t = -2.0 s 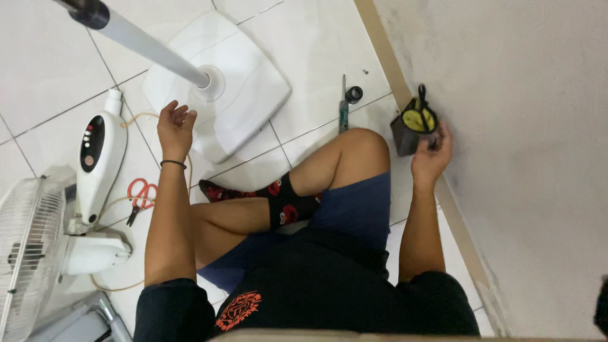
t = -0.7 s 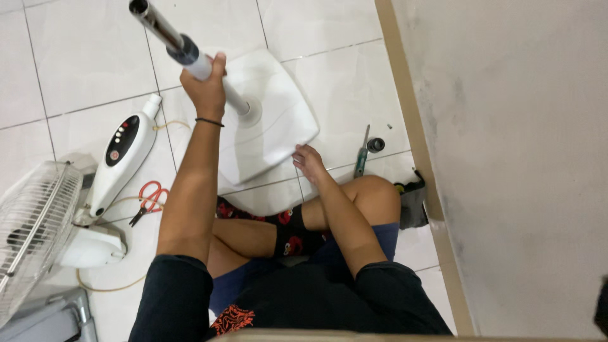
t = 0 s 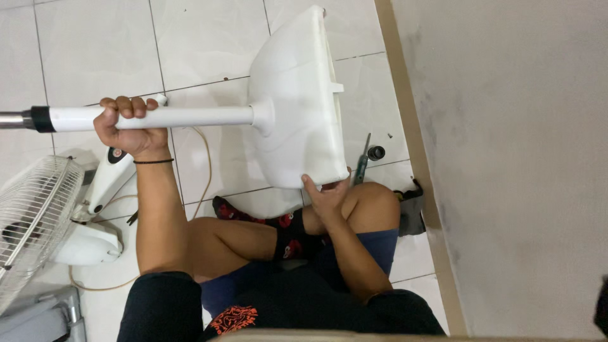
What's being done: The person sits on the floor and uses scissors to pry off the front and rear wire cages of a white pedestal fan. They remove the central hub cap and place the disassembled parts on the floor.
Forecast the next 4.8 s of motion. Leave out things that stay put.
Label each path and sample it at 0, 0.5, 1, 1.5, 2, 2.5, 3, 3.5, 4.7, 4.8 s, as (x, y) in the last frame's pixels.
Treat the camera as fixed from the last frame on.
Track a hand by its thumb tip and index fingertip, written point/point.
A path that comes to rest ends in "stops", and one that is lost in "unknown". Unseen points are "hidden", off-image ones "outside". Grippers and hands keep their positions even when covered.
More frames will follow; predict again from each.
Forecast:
white fan base with pole: (266, 116) (253, 140) (233, 129) (204, 120) (211, 117) (210, 117) (213, 114) (225, 113) (205, 96) (207, 93)
gray and yellow cloth: (410, 212) (410, 212) (410, 212) (410, 212) (410, 212) (413, 196) (415, 188) (429, 184) (212, 146) (213, 144)
left hand: (109, 111)/(111, 108) (123, 155)/(128, 156) (158, 121)/(160, 121) (171, 125)/(154, 127) (204, 123)/(215, 117) (204, 120)/(215, 114) (191, 122)/(202, 116) (177, 127)/(198, 108) (180, 137)/(175, 110) (181, 136)/(176, 109)
right hand: (303, 177)/(331, 161) (276, 192)/(302, 165) (234, 186)/(257, 167) (207, 184)/(229, 167) (209, 185)/(231, 170) (406, 168)/(411, 163) (404, 206)/(424, 193) (428, 191)/(440, 191) (227, 176)/(220, 164) (231, 174)/(223, 162)

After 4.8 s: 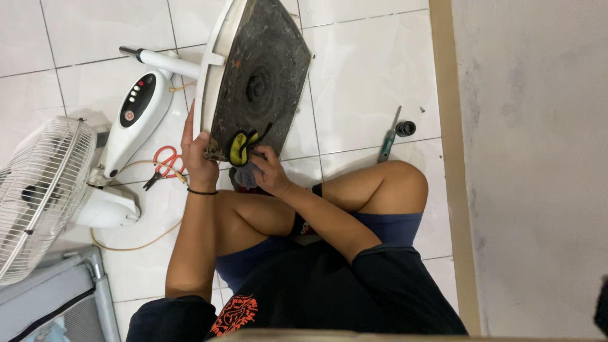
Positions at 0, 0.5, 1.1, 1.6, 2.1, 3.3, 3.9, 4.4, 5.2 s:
white fan base with pole: (235, 80) (234, 97) (244, 94) (236, 93) (222, 106) (233, 91) (243, 94) (227, 96) (222, 94)
gray and yellow cloth: (244, 158) (274, 157) (267, 154) (297, 125) (304, 98) (313, 48) (440, 106) (425, 144) (420, 173)
left hand: (205, 136)/(199, 100) (205, 140)/(200, 106) (213, 137)/(207, 104) (211, 145)/(201, 112) (204, 150)/(193, 118) (213, 138)/(205, 106) (210, 141)/(206, 108) (197, 139)/(188, 106) (184, 111)/(194, 117)
right hand: (255, 166)/(248, 154) (280, 161)/(279, 148) (265, 170)/(265, 158) (303, 115)/(300, 106) (315, 103)/(325, 92) (327, 41)/(330, 24) (452, 102)/(450, 95) (421, 160)/(438, 144) (230, 198)/(230, 187)

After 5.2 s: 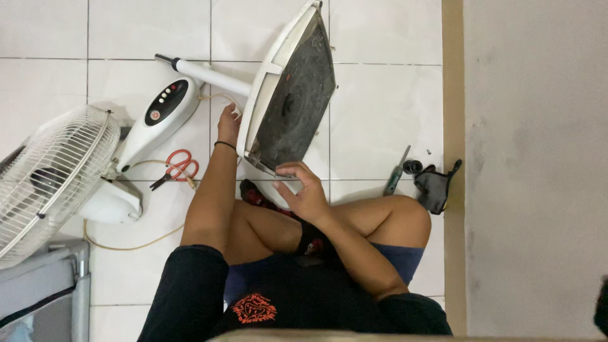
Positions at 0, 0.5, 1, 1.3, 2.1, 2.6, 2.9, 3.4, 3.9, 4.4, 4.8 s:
white fan base with pole: (271, 95) (263, 106) (285, 110) (308, 99) (359, 101) stops
red-handled scissors: (176, 169) (176, 169) (176, 169) (176, 169) (176, 169) (176, 169) (176, 169) (176, 169) (176, 169) (176, 169) (215, 155)
white caged fan head with control column: (62, 181) (62, 181) (62, 181) (62, 181) (62, 181) (62, 181) (62, 181) (62, 181) (97, 169) (134, 157) (150, 145)
left hand: (232, 105)/(236, 113) (244, 104)/(254, 103) (262, 89)/(248, 79) (321, 85)/(314, 69) (368, 97)/(364, 81) (331, 121)/(323, 101) (205, 162)/(201, 156) (157, 192)/(128, 206) (171, 180)/(137, 199) (190, 177)/(158, 181) (237, 172)/(230, 160)
right hand: (277, 182)/(280, 172) (292, 131)/(304, 117) (346, 140)/(346, 130) (389, 160)/(391, 155) (388, 155)/(387, 150) (392, 158)/(403, 145) (385, 158)/(385, 153) (388, 162)/(390, 158) (390, 167)/(396, 158) (389, 166)/(396, 154) (387, 163)/(394, 151)

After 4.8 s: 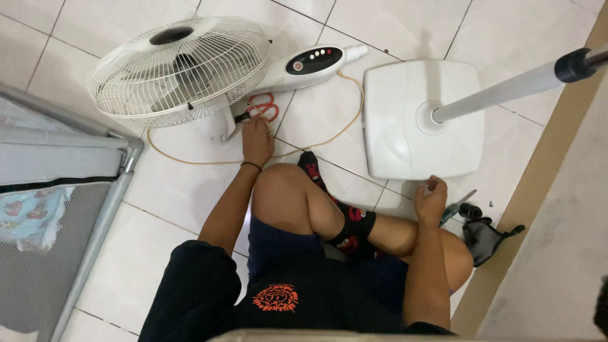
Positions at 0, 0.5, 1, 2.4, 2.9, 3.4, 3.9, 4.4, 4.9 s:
red-handled scissors: (258, 110) (280, 118) (297, 151) (369, 193) (390, 217) (356, 177) (340, 137) (339, 118) (339, 109)
white caged fan head with control column: (188, 74) (188, 74) (188, 74) (188, 74) (200, 77) (267, 93) (275, 85) stops
left hand: (269, 135)/(266, 120) (259, 129)/(261, 128) (254, 149)/(257, 147) (223, 128)/(182, 120) (240, 125)/(203, 120) (272, 171)/(271, 159) (286, 149)/(270, 89) (279, 138)/(268, 90) (284, 131)/(270, 84)
right hand: (421, 186)/(433, 176) (420, 175)/(433, 166) (414, 169)/(422, 163) (365, 196)/(373, 187) (381, 216)/(390, 210) (347, 180)/(356, 169) (308, 149)/(336, 138) (319, 123)/(328, 118) (318, 119)/(330, 113)

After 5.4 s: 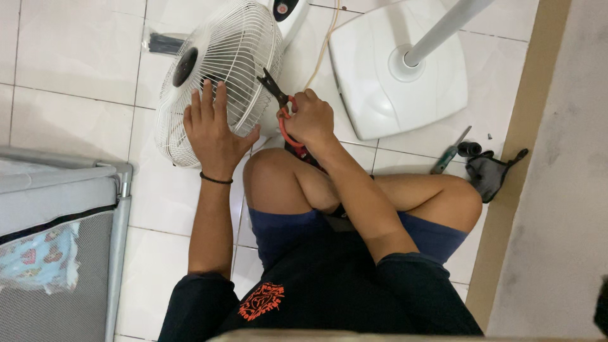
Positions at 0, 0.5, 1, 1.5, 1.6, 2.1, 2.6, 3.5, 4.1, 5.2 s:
red-handled scissors: (283, 101) (284, 94) (285, 96) (291, 96) (293, 97) (299, 101) (287, 92) (287, 91) (285, 83) (358, 129)
right hand: (283, 111)/(295, 110) (285, 106)/(296, 92) (287, 104)/(296, 101) (287, 103)/(299, 107) (294, 106)/(301, 102) (297, 113)/(306, 99) (293, 93)/(300, 90) (293, 96)/(302, 97) (286, 95)/(297, 81) (356, 134)/(363, 132)

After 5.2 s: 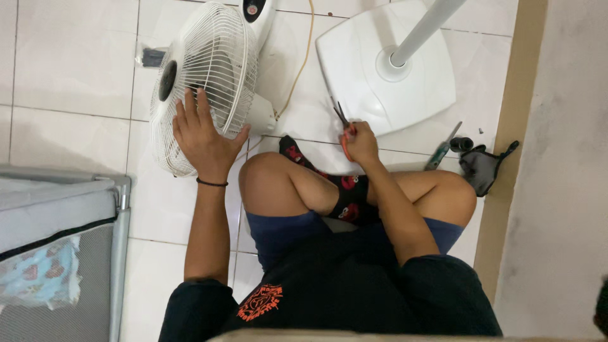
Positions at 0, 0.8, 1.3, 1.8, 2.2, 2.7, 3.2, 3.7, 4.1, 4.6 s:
red-handled scissors: (346, 128) (374, 141) (309, 107) (329, 47) (293, 45) (344, 51) (299, 63) (306, 103) (318, 96) (279, 119)
white caged fan head with control column: (209, 84) (202, 97) (180, 91) (170, 94) (173, 74) (175, 99) (183, 99) (173, 90) stops
left hand: (246, 124)/(200, 90) (221, 133)/(183, 94) (191, 123)/(154, 77) (190, 150)/(146, 108) (188, 146)/(142, 110) (174, 176)/(117, 147) (160, 166)/(127, 134) (120, 148)/(111, 113) (204, 146)/(151, 115) (231, 100)/(231, 75)
right hand: (344, 133)/(351, 131) (363, 142)/(378, 149) (292, 109)/(305, 113) (336, 57)/(351, 56) (288, 59)/(299, 53) (333, 51)/(339, 45) (301, 66)/(303, 51) (307, 110)/(309, 96) (312, 102)/(322, 87) (273, 122)/(278, 121)

